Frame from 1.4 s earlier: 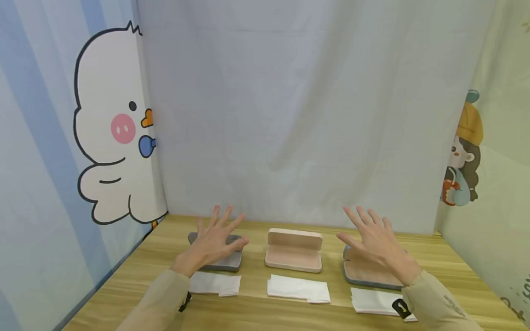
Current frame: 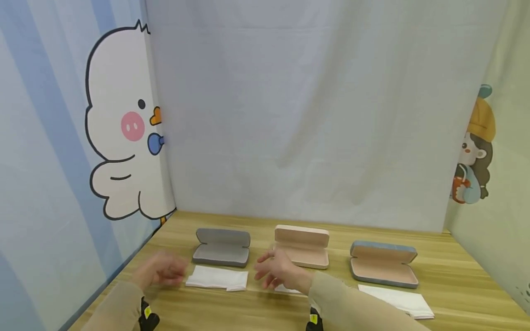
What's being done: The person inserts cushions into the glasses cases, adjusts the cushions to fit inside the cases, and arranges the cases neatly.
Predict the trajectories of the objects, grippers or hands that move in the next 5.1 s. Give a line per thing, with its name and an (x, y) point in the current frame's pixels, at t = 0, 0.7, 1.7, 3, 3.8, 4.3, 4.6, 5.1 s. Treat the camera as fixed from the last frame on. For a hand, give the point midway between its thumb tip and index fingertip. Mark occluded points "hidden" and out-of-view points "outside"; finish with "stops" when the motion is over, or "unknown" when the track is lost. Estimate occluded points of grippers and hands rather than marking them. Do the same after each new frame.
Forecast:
folded white cloth cushion: (217, 279) (217, 279) (218, 257) (222, 254) stops
left hand: (189, 261) (193, 270) (194, 248) (198, 246) (198, 243) (198, 242) (198, 245) (200, 247)
right hand: (254, 258) (243, 272) (239, 255) (240, 253) stops

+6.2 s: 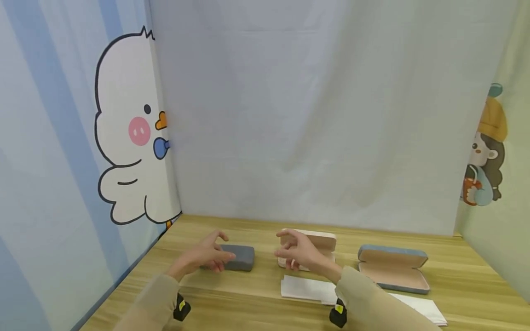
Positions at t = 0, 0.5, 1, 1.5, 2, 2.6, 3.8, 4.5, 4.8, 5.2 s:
cream glasses case: (314, 248) (314, 248) (314, 248) (314, 248) (314, 248) (314, 248) (305, 251) (304, 254) stops
folded white cloth cushion: (309, 290) (309, 290) (314, 290) (310, 279) (307, 251) (308, 258) (304, 261) stops
left hand: (231, 243) (274, 272) (283, 287) (282, 272) (281, 247) (281, 253) stops
right hand: (271, 239) (324, 271) (333, 288) (329, 278) (324, 252) (326, 256) (319, 254) stops

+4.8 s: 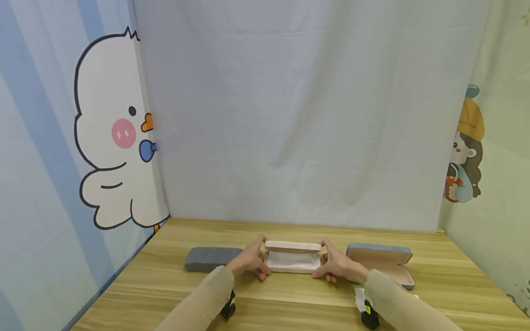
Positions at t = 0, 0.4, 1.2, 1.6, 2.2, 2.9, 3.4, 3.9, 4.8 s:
folded white cloth cushion: (360, 298) (360, 298) (360, 298) (360, 298) (394, 303) (391, 301) (388, 275) (382, 270) (382, 273)
left hand: (267, 254) (268, 254) (271, 251) (304, 265) (355, 295) (357, 299) (355, 274) (349, 266) (346, 260)
right hand: (309, 256) (308, 255) (312, 247) (354, 239) (411, 291) (405, 296) (402, 270) (392, 264) (398, 260)

